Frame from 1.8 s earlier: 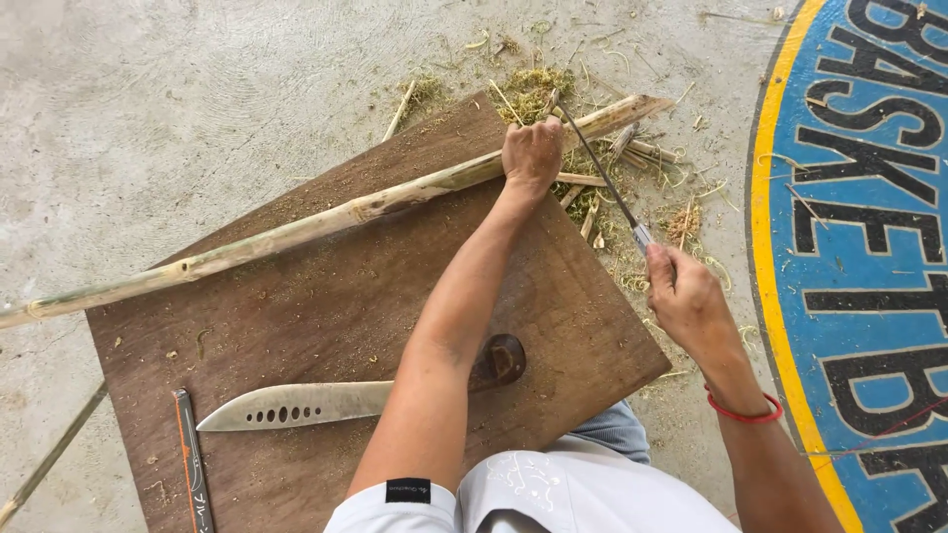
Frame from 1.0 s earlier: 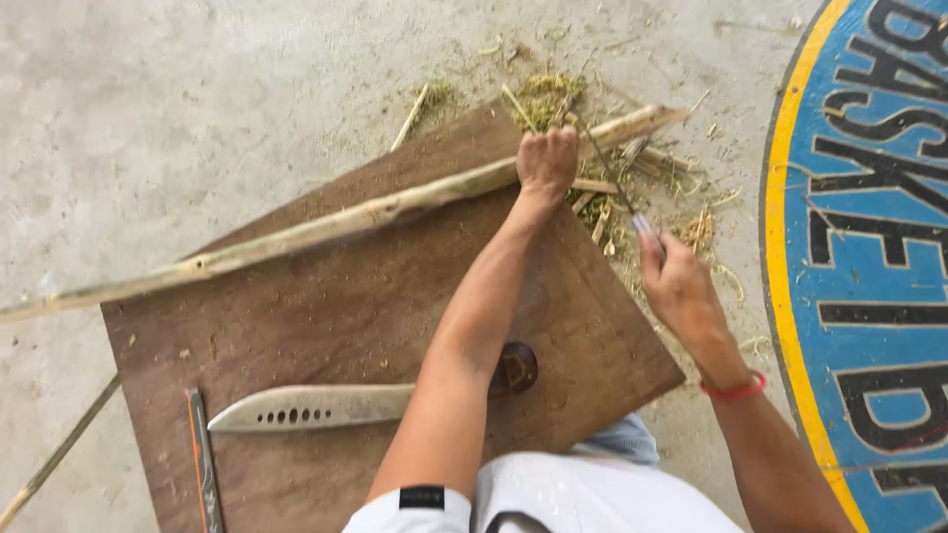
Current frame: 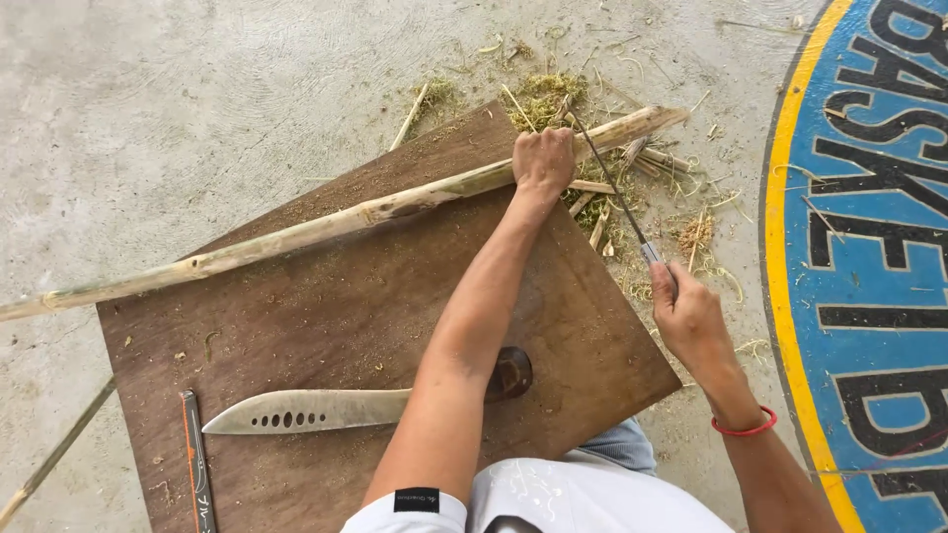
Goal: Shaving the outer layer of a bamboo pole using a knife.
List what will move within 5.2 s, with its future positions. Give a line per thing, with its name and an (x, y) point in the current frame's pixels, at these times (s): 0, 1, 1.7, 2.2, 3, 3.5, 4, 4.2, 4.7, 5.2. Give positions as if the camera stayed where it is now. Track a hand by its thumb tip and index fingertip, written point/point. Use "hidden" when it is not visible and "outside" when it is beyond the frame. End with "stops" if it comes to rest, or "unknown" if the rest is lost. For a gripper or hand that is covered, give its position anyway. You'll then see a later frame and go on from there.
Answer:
thin hand saw with silver collar: (638, 232) (606, 190) (648, 258) (639, 252) (585, 148) (608, 184) (621, 192) (589, 146) (587, 142) (591, 154)
right hand: (655, 270)/(656, 296) (621, 226)/(622, 252) (661, 290)/(662, 308) (655, 289)/(656, 307) (596, 173)/(601, 200) (624, 216)/(623, 242) (636, 220)/(638, 248) (608, 175)/(608, 201) (599, 166)/(604, 191) (606, 185)/(612, 210)

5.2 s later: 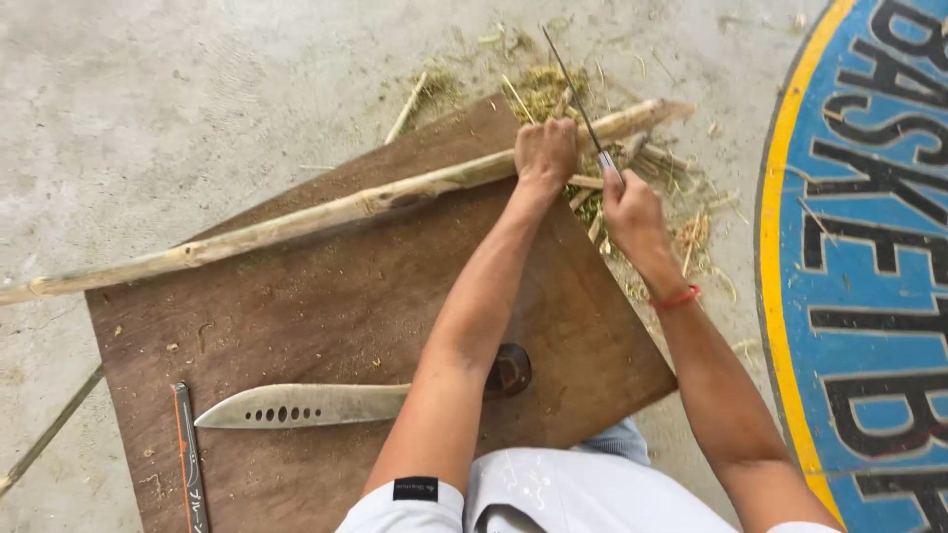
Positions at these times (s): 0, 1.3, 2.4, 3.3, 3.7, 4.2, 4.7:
thin hand saw with silver collar: (594, 139) (598, 150) (606, 177) (596, 157) (639, 244) (634, 242) (632, 231)
left hand: (572, 124)/(566, 149) (560, 138)/(556, 152) (550, 129)/(546, 140) (557, 131)/(554, 143) (558, 133)/(554, 146) (562, 130)/(551, 152) (561, 131)/(550, 141)
right hand: (609, 171)/(613, 197) (609, 177)/(610, 200) (621, 216)/(623, 243) (610, 186)/(615, 207) (652, 279)/(652, 298) (650, 275)/(645, 284) (647, 269)/(645, 275)

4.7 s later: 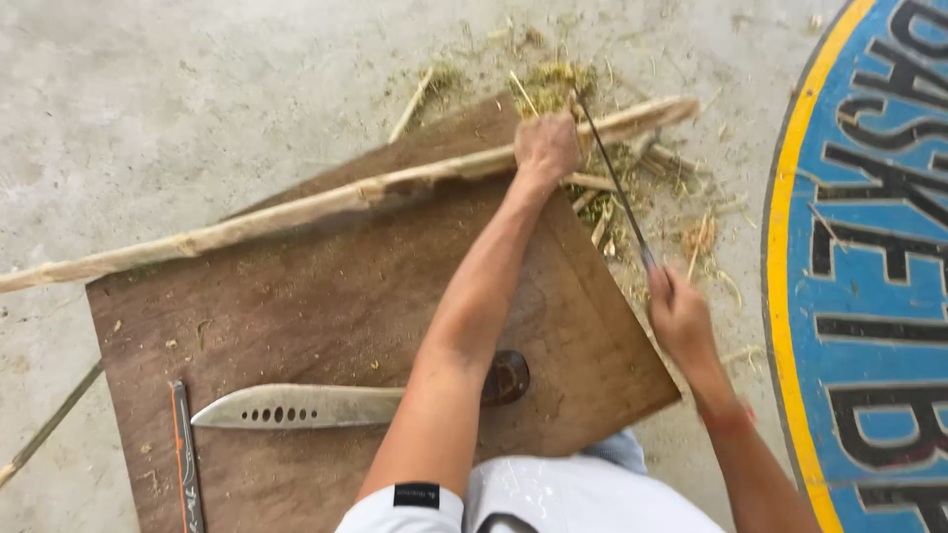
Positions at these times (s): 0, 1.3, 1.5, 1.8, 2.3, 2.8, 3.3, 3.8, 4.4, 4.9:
thin hand saw with silver collar: (638, 237) (638, 220) (596, 142) (652, 257) (665, 264) (648, 232) (621, 189) (599, 142) (604, 183) (639, 229)
left hand: (570, 136)/(559, 146) (560, 140)/(558, 149) (570, 137)/(562, 143) (564, 140)/(562, 151) (564, 134)/(561, 145) (565, 139)/(566, 148) (564, 144)/(564, 148) (566, 145)/(565, 143) (569, 174)/(560, 163) (563, 140)/(548, 159)
right hand: (653, 275)/(651, 281) (655, 255)/(651, 273) (610, 179)/(608, 201) (666, 288)/(671, 302) (676, 287)/(672, 294) (666, 266)/(662, 280) (637, 219)/(641, 217) (615, 181)/(614, 199) (622, 221)/(618, 230) (662, 267)/(657, 296)

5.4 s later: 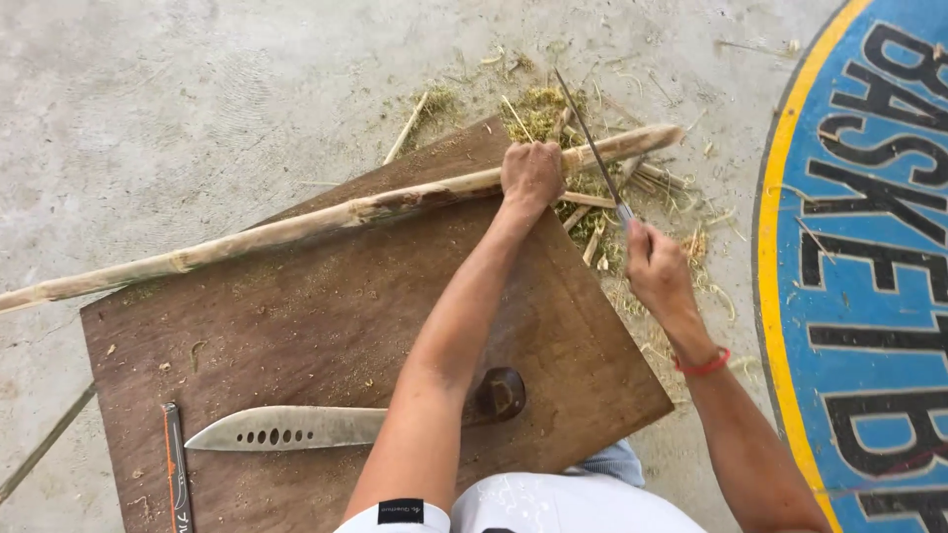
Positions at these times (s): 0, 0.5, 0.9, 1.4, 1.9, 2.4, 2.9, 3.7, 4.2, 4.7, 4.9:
long peeled bamboo pole: (335, 216) (332, 207) (335, 204) stops
thin hand saw with silver collar: (613, 192) (606, 183) (587, 146) (598, 159) (613, 192) (621, 203) (631, 213) (591, 126) (584, 118) (579, 114) (627, 203)
left hand: (550, 154)/(545, 167) (554, 139)/(545, 159) (558, 138)/(552, 160) (558, 132)/(549, 155) (556, 135)/(550, 157) (556, 133)/(549, 156) (554, 129)/(552, 150) (569, 119)/(560, 146) (558, 131)/(558, 140) (555, 126)/(551, 145) (564, 126)/(554, 149)
right hand: (631, 220)/(625, 244) (633, 217)/(623, 240) (606, 182)/(599, 207) (618, 190)/(611, 218) (628, 228)/(621, 256) (641, 234)/(642, 266) (652, 242)/(643, 263) (613, 151)/(605, 178) (607, 137)/(604, 169) (592, 145)/(590, 167) (648, 236)/(643, 271)

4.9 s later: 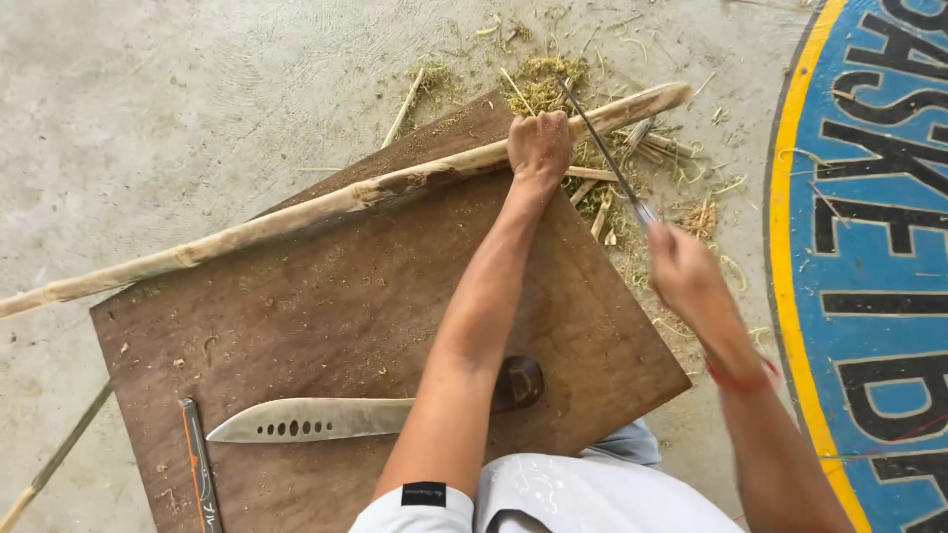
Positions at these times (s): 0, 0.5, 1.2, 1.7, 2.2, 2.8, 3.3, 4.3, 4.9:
thin hand saw with silver collar: (631, 195) (617, 165) (662, 235) (632, 193) (602, 136) (600, 152) (597, 134) (630, 210) (588, 128)
left hand: (565, 118)/(555, 142) (564, 119)/(560, 142) (556, 121)/(557, 140) (561, 123)/(557, 142) (566, 122)/(561, 142) (566, 140)/(567, 152) (567, 171)/(560, 165) (559, 131)/(551, 148) (560, 135)/(558, 147)
right hand: (654, 228)/(649, 263) (637, 199)/(629, 229) (681, 263)/(675, 295) (657, 224)/(657, 255) (626, 166)/(612, 191) (616, 171)/(611, 178) (613, 169)/(604, 197) (651, 243)/(647, 276) (608, 158)/(599, 185)

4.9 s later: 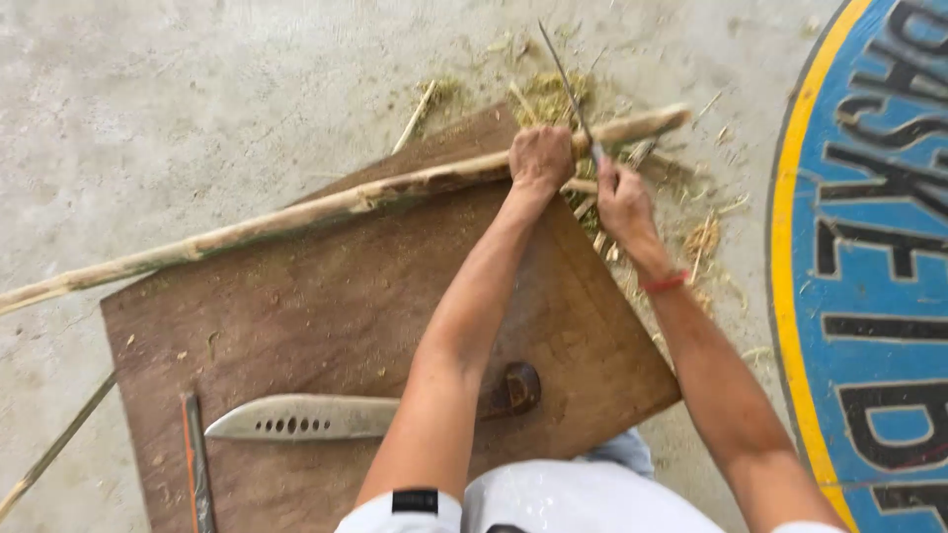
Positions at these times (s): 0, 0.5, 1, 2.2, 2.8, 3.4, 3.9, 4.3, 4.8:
thin hand saw with silver collar: (588, 135) (588, 123) (591, 136) (593, 145) (607, 157) (614, 171) (596, 143) (604, 153) (605, 152)
left hand: (561, 142)/(558, 153) (564, 129)/(560, 144) (566, 127)/(562, 145) (570, 135)/(561, 157) (567, 135)/(565, 155) (573, 136)/(569, 149) (566, 136)/(566, 154) (575, 148)/(572, 155) (559, 171)/(558, 167)
right hand: (607, 164)/(598, 190) (602, 165)/(600, 190) (605, 161)/(600, 190) (613, 173)/(600, 197) (623, 183)/(617, 216) (633, 199)/(630, 233) (614, 166)/(610, 185) (616, 185)/(610, 209) (619, 187)/(605, 210)

